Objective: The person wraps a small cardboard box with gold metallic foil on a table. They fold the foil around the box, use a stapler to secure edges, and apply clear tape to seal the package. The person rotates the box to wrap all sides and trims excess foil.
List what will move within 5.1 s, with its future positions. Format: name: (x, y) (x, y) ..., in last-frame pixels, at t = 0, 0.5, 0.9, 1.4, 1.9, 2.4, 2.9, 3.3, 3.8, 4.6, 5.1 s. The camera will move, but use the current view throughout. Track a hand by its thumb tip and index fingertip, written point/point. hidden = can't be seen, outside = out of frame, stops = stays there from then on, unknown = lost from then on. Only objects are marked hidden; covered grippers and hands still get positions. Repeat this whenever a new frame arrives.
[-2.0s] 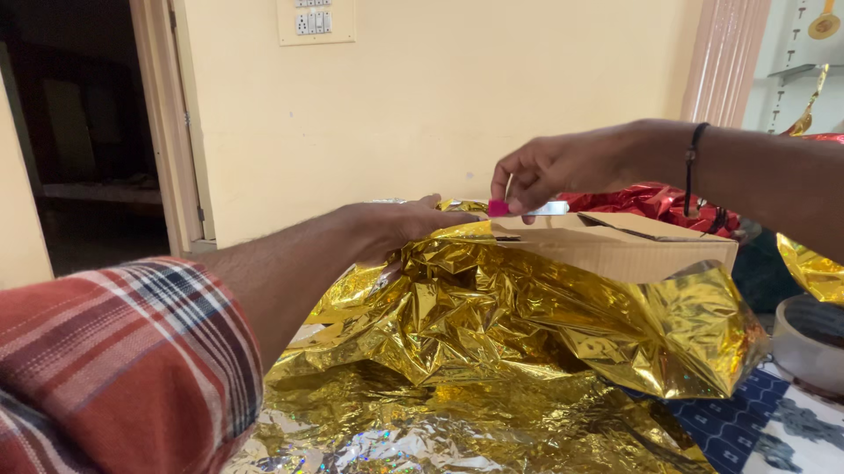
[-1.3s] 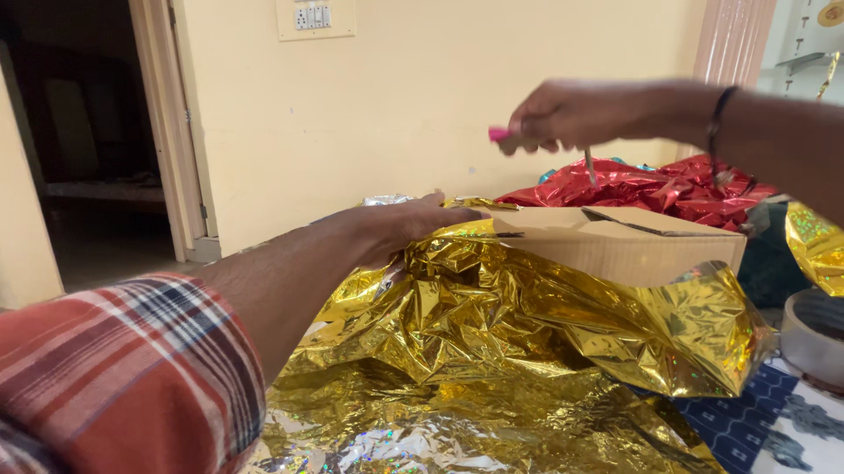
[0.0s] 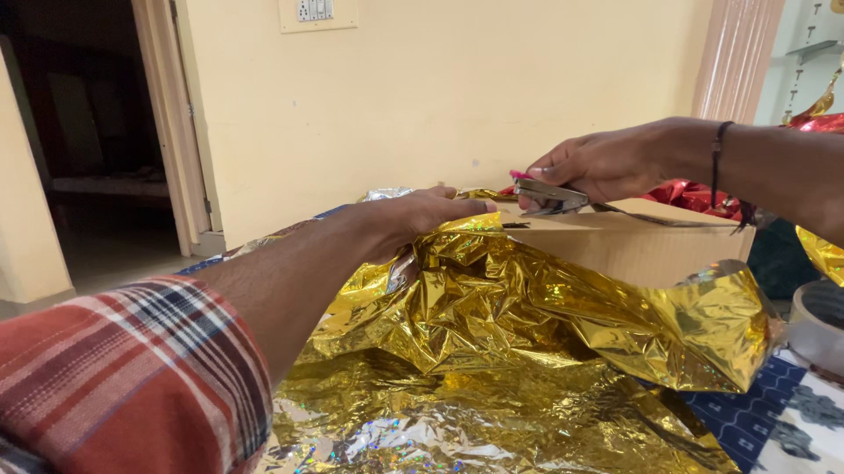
metal stapler with pink tips: (549, 194) (525, 199) (531, 202) (534, 204) (532, 206) (535, 207) (533, 209) (534, 212) (551, 177) (747, 180) hidden
gold foil sheet with silver back: (494, 300) (492, 301) (495, 303) (493, 302) (494, 302) (479, 303) (480, 305) (480, 306) (481, 307) (487, 305) (512, 298)
left hand: (491, 207)/(469, 209) (494, 205)/(468, 208) (497, 207)/(466, 206) (494, 208)/(460, 208) (497, 207)/(463, 208) (507, 190)/(503, 212) (500, 195)/(437, 184) (498, 205)/(435, 170) (470, 183)/(436, 175) (465, 210)/(441, 166) (473, 203)/(424, 190)
right hand: (532, 170)/(524, 206) (516, 185)/(513, 200) (519, 190)/(518, 197) (522, 192)/(519, 202) (520, 191)/(523, 196) (524, 192)/(531, 191) (523, 195)/(525, 196) (519, 199)/(518, 197) (542, 158)/(542, 167) (770, 149)/(752, 159) (777, 354)/(762, 321)

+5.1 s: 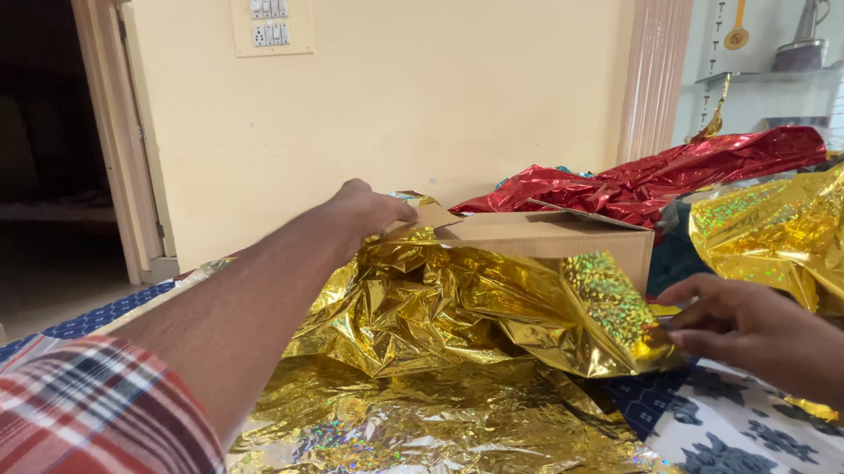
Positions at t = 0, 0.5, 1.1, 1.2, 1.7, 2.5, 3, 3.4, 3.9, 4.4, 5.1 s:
brown cardboard box: (554, 244) (554, 244) (554, 244) (554, 244) (554, 244) (554, 244) (554, 244) (515, 243) (508, 250) (515, 231) (528, 213)
gold foil sheet with silver back: (455, 303) (410, 307) (439, 308) (433, 314) (431, 290) (483, 255) (407, 313) (491, 327) (483, 329) (483, 329) (458, 356)
left hand: (415, 217)/(371, 207) (314, 229)/(309, 235) (374, 244)/(372, 256) (364, 249)/(365, 262) (358, 246)/(338, 271) (358, 130)/(362, 168) (376, 232)/(359, 258) (408, 303)/(379, 293) (412, 279)/(382, 279) (400, 219)/(385, 213) (404, 212)/(372, 191)
right hand: (679, 338)/(668, 311) (656, 311)/(651, 307) (463, 227)/(485, 255) (436, 259)/(449, 276) (473, 266)/(489, 287) (597, 178)/(584, 195) (529, 385)/(507, 326) (617, 212)/(631, 233) (598, 204)/(594, 225) (627, 162)/(601, 199) (638, 166)/(613, 208)

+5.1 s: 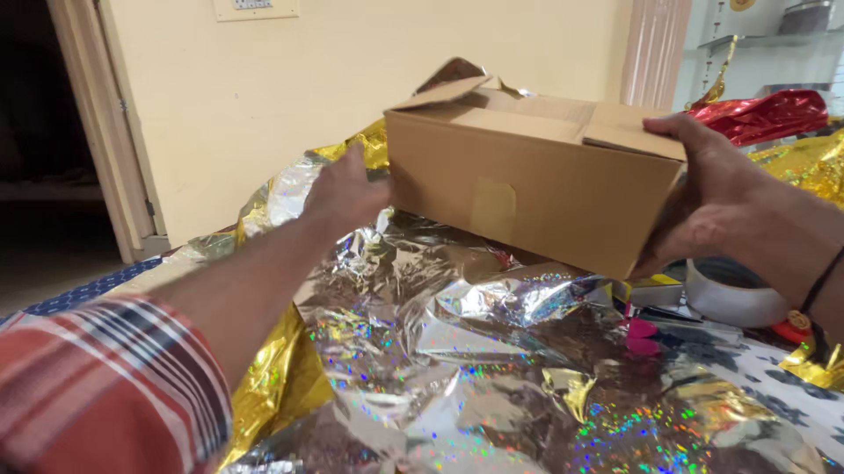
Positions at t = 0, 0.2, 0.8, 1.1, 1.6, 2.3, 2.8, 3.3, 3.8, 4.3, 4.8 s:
brown cardboard box: (527, 182) (526, 197) (572, 217) (544, 228) (525, 221) (531, 234) (533, 234) (534, 234) (535, 230) (481, 208) (504, 220)
gold foil sheet with silver back: (455, 329) (455, 340) (462, 344) (457, 349) (448, 347) (457, 359) (459, 358) (461, 358) (447, 349) (416, 338) (446, 346)
left hand: (399, 182)/(366, 161) (401, 248)/(377, 224) (379, 249)/(362, 250) (371, 152)/(385, 163) (378, 141)/(403, 161) (385, 193)/(398, 199) (390, 197)/(407, 198) (388, 199)/(409, 203) (342, 169)/(365, 175) (327, 215)/(337, 234) (400, 296)/(395, 284)
right hand: (644, 131)/(616, 178) (653, 140)/(616, 190) (684, 137)/(655, 180) (664, 152)/(627, 196) (644, 150)/(606, 199) (645, 160)/(609, 206) (648, 156)/(613, 203) (648, 161)/(609, 215) (642, 155)/(607, 215) (590, 146)/(559, 181) (630, 153)/(605, 201)

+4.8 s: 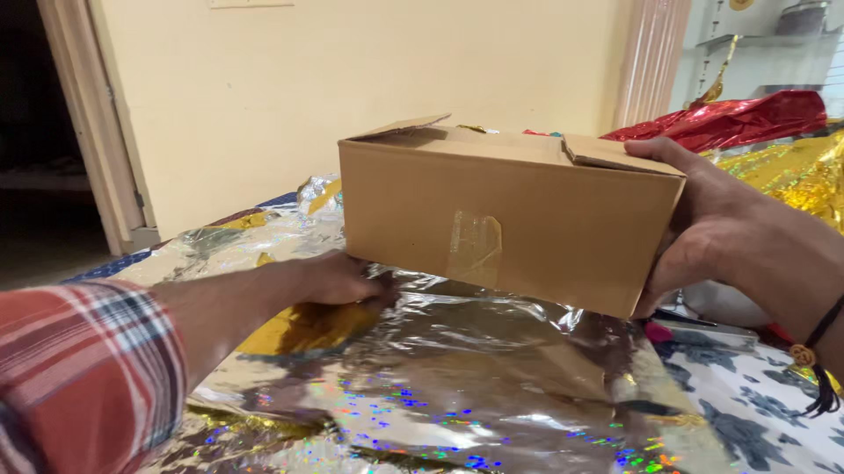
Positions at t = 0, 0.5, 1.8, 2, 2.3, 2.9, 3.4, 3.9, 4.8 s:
brown cardboard box: (504, 217) (570, 152) (451, 257) (446, 255) (435, 260) (447, 257) (472, 245) (461, 246) (460, 242)
gold foil sheet with silver back: (442, 345) (415, 319) (410, 371) (408, 368) (406, 371) (449, 376) stops
left hand: (394, 293)/(390, 281) (362, 241)/(359, 227) (306, 275)/(306, 265) (305, 274)/(312, 266) (296, 256)/(302, 249) (315, 187)/(303, 205) (393, 239)/(341, 201) (362, 258)/(328, 208) (287, 277)/(226, 250)
right hand: (632, 150)/(605, 199) (663, 101)/(612, 142) (577, 177)/(552, 241) (578, 177)/(551, 242) (574, 180)/(540, 228) (608, 189)/(541, 234) (625, 169)/(563, 236) (615, 179)/(560, 236) (591, 232)/(603, 233)

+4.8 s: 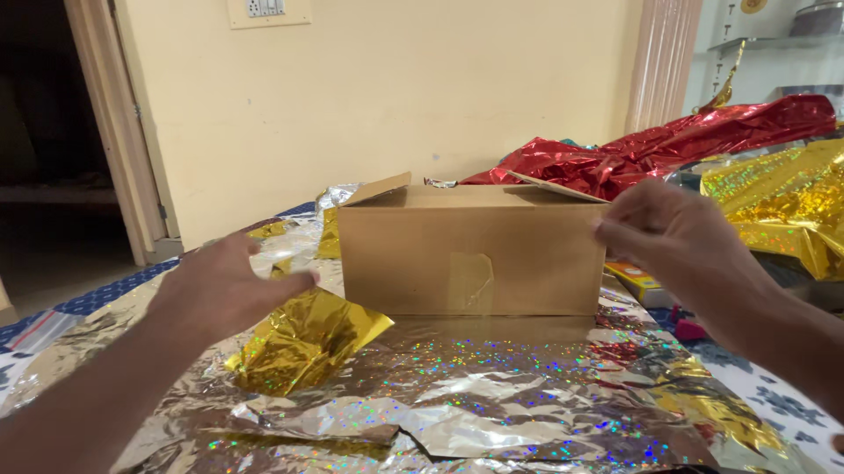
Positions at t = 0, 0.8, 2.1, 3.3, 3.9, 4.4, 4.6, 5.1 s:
gold foil sheet with silver back: (468, 362) (450, 341) (467, 242) (473, 249) (474, 252) (484, 261) (485, 268) (483, 268)
left hand: (308, 284)/(251, 259) (276, 273)/(274, 294) (391, 199)/(378, 208) (374, 187)/(373, 197) (367, 193)/(363, 177) (520, 209)/(515, 187) (518, 228)/(511, 198) (510, 237)/(511, 194)
right hand: (600, 238)/(612, 238) (603, 305)/(602, 312) (564, 188)/(564, 162) (555, 176)/(567, 194) (551, 188)/(572, 197) (551, 188)/(574, 198) (551, 189)/(577, 195) (551, 189)/(541, 174)

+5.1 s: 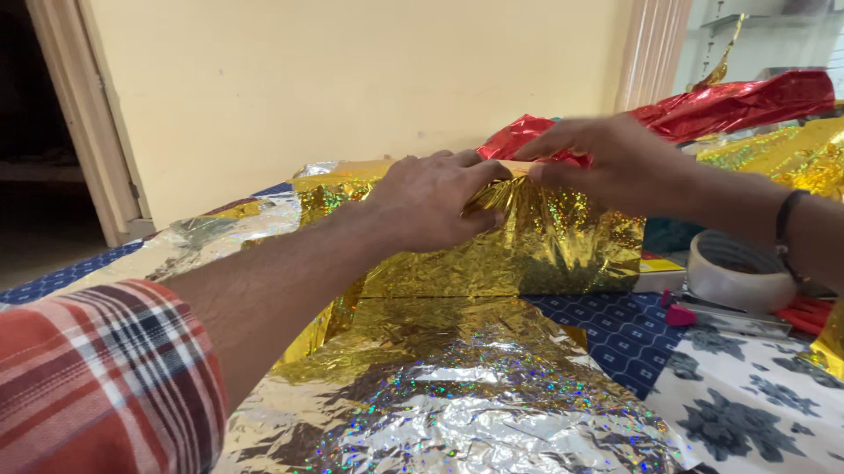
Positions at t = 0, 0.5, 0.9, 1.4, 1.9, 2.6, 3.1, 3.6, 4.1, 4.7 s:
metal stapler with pink tips: (725, 320) (725, 320) (725, 320) (725, 320) (697, 320) (670, 250) (630, 249) (626, 269) (613, 234) (669, 231)
left hand: (502, 224)/(504, 178) (500, 159)/(474, 177) (537, 152)/(534, 157) (573, 194)/(542, 179) (562, 213)/(525, 183) (564, 206)/(528, 182) (557, 208)/(528, 183) (575, 206)/(532, 182) (553, 229)/(529, 181) (551, 223)/(533, 175)
right hand: (546, 174)/(535, 157) (531, 199)/(525, 175) (568, 185)/(544, 145) (712, 172)/(704, 168) (702, 332)/(697, 312) (678, 215)/(646, 236) (650, 213)/(616, 228) (642, 238)/(608, 255) (631, 194)/(601, 222) (640, 182)/(627, 198)

